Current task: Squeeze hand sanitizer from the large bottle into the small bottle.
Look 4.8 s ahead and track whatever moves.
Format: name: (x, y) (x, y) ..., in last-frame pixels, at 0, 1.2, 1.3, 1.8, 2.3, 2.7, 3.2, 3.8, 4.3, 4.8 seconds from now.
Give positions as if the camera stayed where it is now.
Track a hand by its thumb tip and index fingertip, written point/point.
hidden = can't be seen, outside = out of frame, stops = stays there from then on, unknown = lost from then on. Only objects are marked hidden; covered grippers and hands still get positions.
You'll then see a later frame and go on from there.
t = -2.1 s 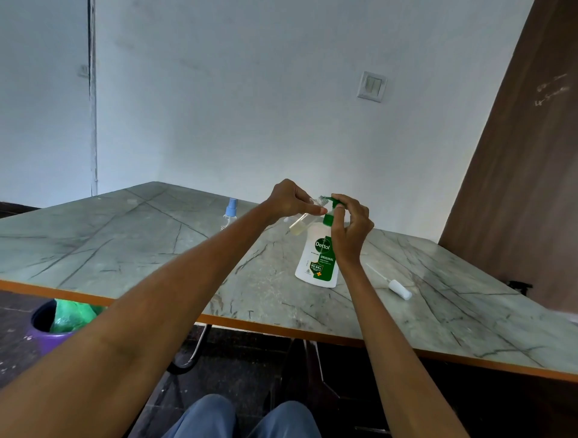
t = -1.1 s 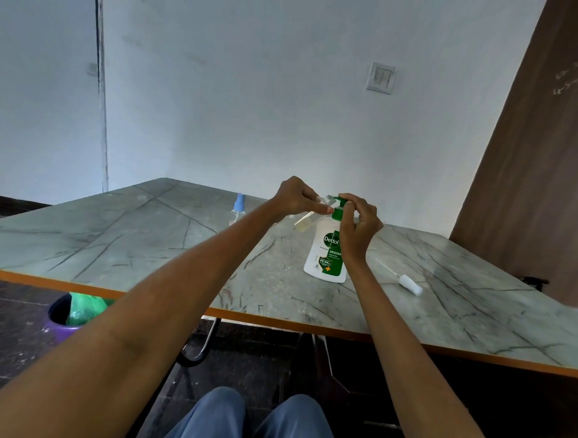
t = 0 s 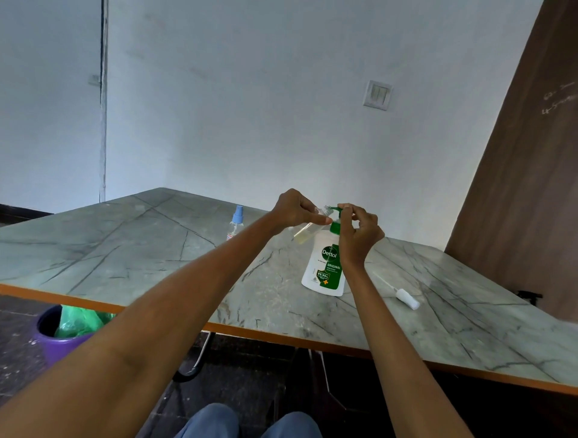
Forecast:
right hand: (350, 207)/(338, 206) (342, 211)/(338, 211) (342, 210)/(338, 211) (343, 208)/(339, 209) (345, 207)/(340, 209) (340, 211)/(336, 212) (341, 207)/(338, 208) (339, 211)/(335, 213) (347, 179)/(332, 201) (335, 208)/(331, 218)

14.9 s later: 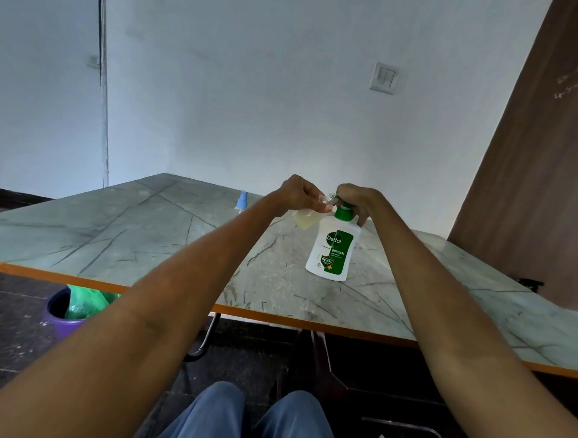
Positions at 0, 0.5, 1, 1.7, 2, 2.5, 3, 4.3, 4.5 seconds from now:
left hand: (329, 209)/(323, 201) (328, 209)/(322, 203) (331, 207)/(324, 201) (331, 208)/(324, 201) (328, 209)/(322, 203) (329, 209)/(323, 203) (332, 208)/(324, 203) (315, 212)/(317, 209) (325, 209)/(321, 211)

